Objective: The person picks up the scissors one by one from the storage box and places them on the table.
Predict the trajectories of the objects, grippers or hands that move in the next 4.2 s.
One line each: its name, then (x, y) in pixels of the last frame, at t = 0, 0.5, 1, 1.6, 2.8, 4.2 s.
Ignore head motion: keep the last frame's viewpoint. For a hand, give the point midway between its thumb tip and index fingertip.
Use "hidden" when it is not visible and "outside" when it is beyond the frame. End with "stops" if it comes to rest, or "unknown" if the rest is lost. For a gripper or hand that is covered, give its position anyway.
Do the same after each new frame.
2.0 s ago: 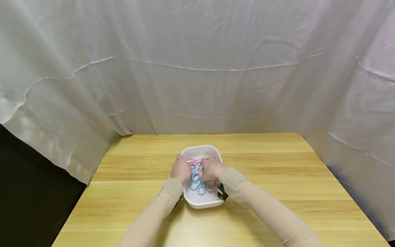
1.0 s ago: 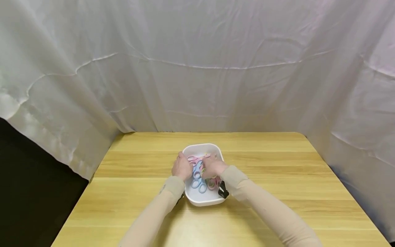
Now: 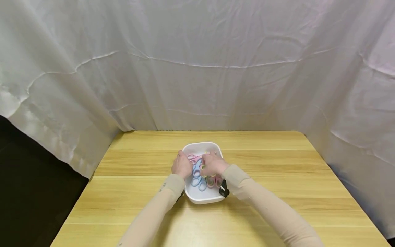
green scissors: (204, 167) (205, 164) (205, 160) (207, 155) (215, 149) (212, 147)
right hand: (204, 172) (203, 169) (204, 165) (208, 157) (213, 152) (214, 144)

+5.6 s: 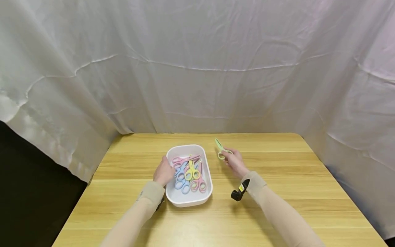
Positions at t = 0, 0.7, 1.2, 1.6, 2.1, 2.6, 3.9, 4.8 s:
green scissors: (222, 150) (227, 155) (227, 159) stops
right hand: (224, 150) (229, 154) (228, 159) (229, 162) (230, 165) stops

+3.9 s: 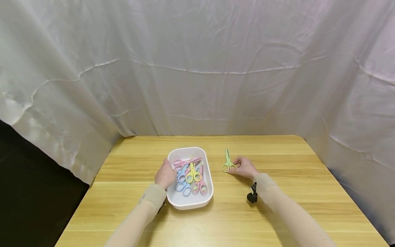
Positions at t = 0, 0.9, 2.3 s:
right hand: (232, 169) (233, 168) (206, 151)

